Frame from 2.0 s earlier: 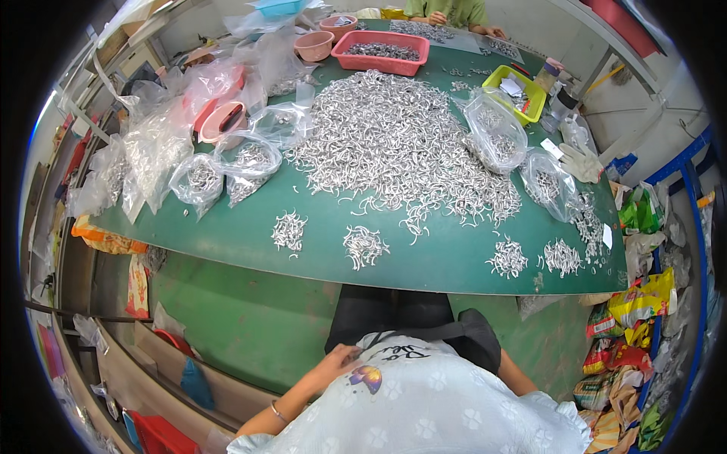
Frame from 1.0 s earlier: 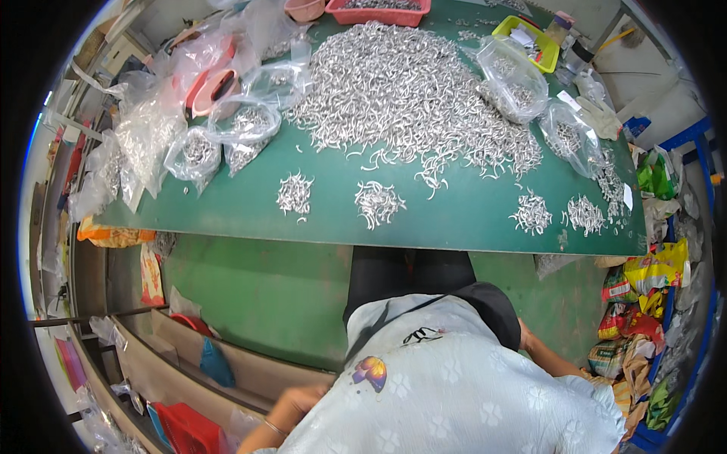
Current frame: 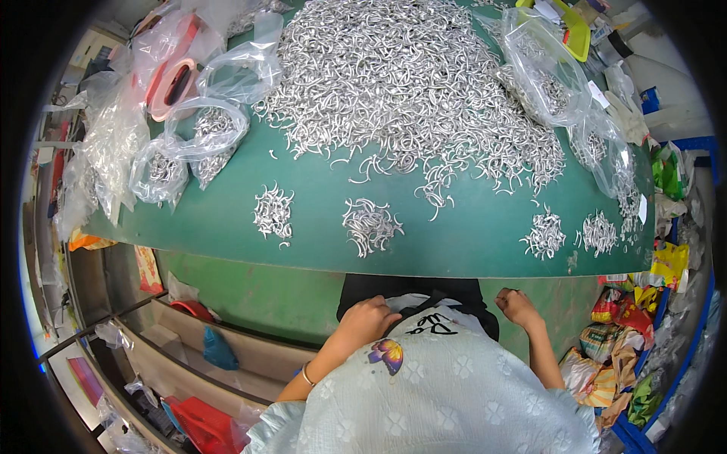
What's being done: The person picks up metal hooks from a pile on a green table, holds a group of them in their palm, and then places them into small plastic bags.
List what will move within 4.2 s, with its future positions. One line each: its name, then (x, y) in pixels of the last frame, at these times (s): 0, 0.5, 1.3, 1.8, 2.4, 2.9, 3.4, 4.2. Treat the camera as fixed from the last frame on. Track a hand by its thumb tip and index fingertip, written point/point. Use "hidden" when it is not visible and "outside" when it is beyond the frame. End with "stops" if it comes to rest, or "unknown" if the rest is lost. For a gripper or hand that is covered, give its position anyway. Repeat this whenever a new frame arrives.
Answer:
left hand: (398, 317)/(386, 317) (407, 255)/(407, 238) (383, 267)/(386, 259) (397, 238)/(393, 224) (389, 235)/(385, 222) (355, 233)/(338, 210) (350, 265)/(349, 253) (347, 208)/(352, 194)
right hand: (496, 302)/(497, 301) (452, 214)/(455, 197) (495, 238)/(500, 233) (452, 213)/(451, 194) (439, 181)/(439, 163) (404, 208)/(396, 167) (373, 203)/(370, 191) (382, 183)/(378, 176)

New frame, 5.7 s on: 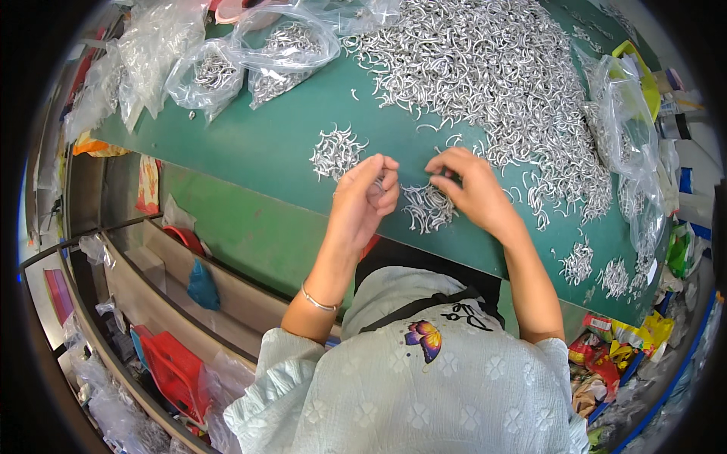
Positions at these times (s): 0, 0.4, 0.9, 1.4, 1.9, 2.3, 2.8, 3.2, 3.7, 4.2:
bunch of silver metal hooks: (429, 207) (429, 207) (435, 210) (437, 214) (430, 211) (425, 199) (408, 197) (406, 212) (404, 228) (406, 248)
small bunch of silver metal hooks: hidden hidden hidden (453, 217) (458, 222) (463, 221) (468, 217) stops
left hand: (378, 157)/(393, 169) (418, 178)/(411, 173) (436, 231)/(444, 191) (427, 233)/(438, 200) (424, 221)/(437, 199) (423, 214)/(436, 200) (388, 253)/(401, 271) (392, 221)/(427, 229) (387, 214)/(421, 223) (399, 215)/(438, 240)
right hand: (434, 181)/(434, 168) (446, 219)/(446, 188) (441, 232)/(452, 198) (439, 223)/(452, 200) (444, 226)/(454, 207) (454, 221)/(459, 208) (413, 213)/(411, 176) (387, 228)/(386, 194) (395, 250)/(399, 213) (388, 290)/(380, 267)

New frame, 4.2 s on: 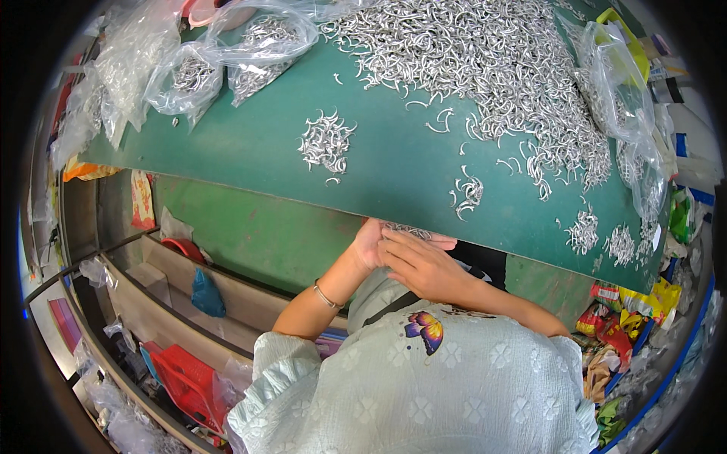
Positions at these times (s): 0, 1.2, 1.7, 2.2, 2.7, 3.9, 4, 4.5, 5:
bunch of silver metal hooks: (407, 232) (403, 230) (405, 220) (410, 209) (406, 200) (391, 185) (361, 177) hidden hidden
left hand: (396, 198)/(438, 220) (381, 177)/(445, 190) (394, 179)/(448, 174) (390, 172)/(449, 162) (385, 170)/(439, 146) (375, 162)/(384, 145) (340, 155)/(345, 137) (154, 83)/(164, 67) (177, 74)/(176, 63)
right hand: (393, 276)/(382, 252) (434, 217)/(428, 200) (436, 197)/(431, 188) (455, 176)/(442, 158) (419, 215)/(423, 200) (451, 202)/(451, 190) (455, 202)/(452, 193) (456, 206)/(452, 203) (512, 197)/(507, 191)

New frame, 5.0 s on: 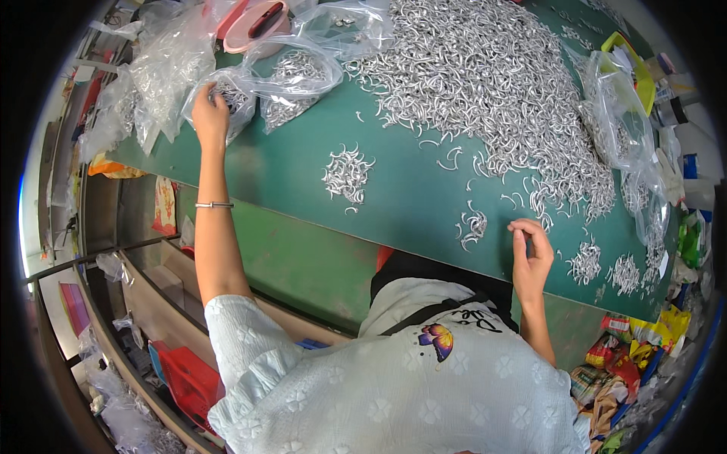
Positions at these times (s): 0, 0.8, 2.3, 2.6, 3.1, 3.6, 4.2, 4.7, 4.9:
bunch of silver metal hooks: (346, 175) (346, 175) (342, 183) (352, 202) (349, 214) (353, 228) hidden hidden hidden
small bunch of silver metal hooks: (473, 226) hidden (380, 243) (383, 249) (384, 247) (386, 247) hidden hidden hidden
left hand: (213, 95)/(212, 84) (439, 247)/(466, 258) (371, 225)/(384, 221) (375, 229)/(396, 235) (362, 210)/(404, 228) (362, 207)/(407, 229) (362, 217)/(379, 218) (370, 227)/(390, 231) (366, 231)/(383, 232)
right hand: (514, 230)/(510, 224) (449, 272)/(441, 250) (345, 216)/(327, 187) (352, 228)/(329, 192) (356, 238)/(338, 217) (349, 242)/(320, 216) (363, 263)/(353, 249) (369, 267)/(360, 261) (369, 271)/(359, 263)

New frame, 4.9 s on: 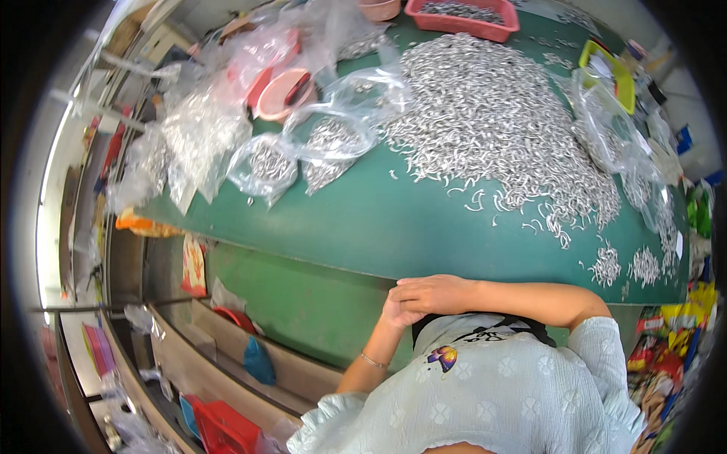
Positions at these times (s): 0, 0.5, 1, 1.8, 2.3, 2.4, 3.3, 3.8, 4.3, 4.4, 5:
single silver metal hook: hidden hidden hidden hidden hidden hidden (369, 259) (369, 259) (369, 256) (367, 255) (271, 293)
left hand: (404, 279)/(420, 278) (400, 285)/(413, 284) (397, 290)/(413, 289) (301, 125)/(308, 119) (289, 127)/(294, 116) (274, 163)/(272, 148) (410, 281)/(409, 278) (393, 258)/(390, 261) (383, 253)/(385, 257) (382, 251)/(384, 253) (315, 285)/(313, 277)
right hand: (414, 312)/(404, 306) (411, 323)/(392, 309) (416, 328)/(397, 321) (314, 143)/(305, 129) (355, 136)/(339, 129) (367, 141)/(352, 134) (323, 244)/(298, 238) (320, 253)/(291, 239) (324, 242)/(299, 230) (326, 242)/(301, 230) (316, 271)/(296, 263)

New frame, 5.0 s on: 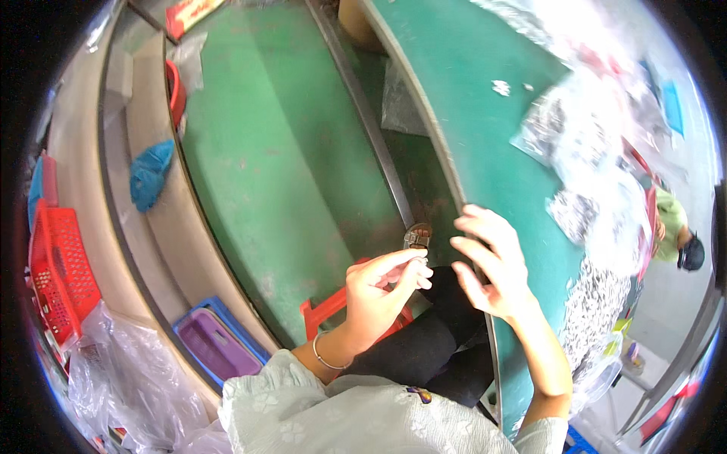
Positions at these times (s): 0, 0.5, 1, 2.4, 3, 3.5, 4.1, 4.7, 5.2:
single silver metal hook: (421, 262) (541, 452) hidden hidden hidden hidden hidden hidden hidden
bunch of silver metal hooks: (523, 417) (523, 417) (523, 417) (523, 417) (523, 413) (516, 414) (500, 415) hidden hidden
left hand: (417, 264)/(424, 250) (500, 394)/(514, 382) (593, 301)/(591, 295) (547, 333)/(564, 328) (502, 408)/(524, 405) (482, 411)/(472, 412) (487, 385)/(488, 403) (482, 404)/(477, 413) (477, 405)/(472, 412)
right hand: (456, 268)/(460, 238) (512, 388)/(518, 386) (529, 388)/(539, 374) (509, 410)/(525, 407) (509, 409)/(534, 398) (499, 410)/(526, 397) (480, 416)/(497, 407) (470, 420)/(479, 417) (465, 420)/(474, 417)

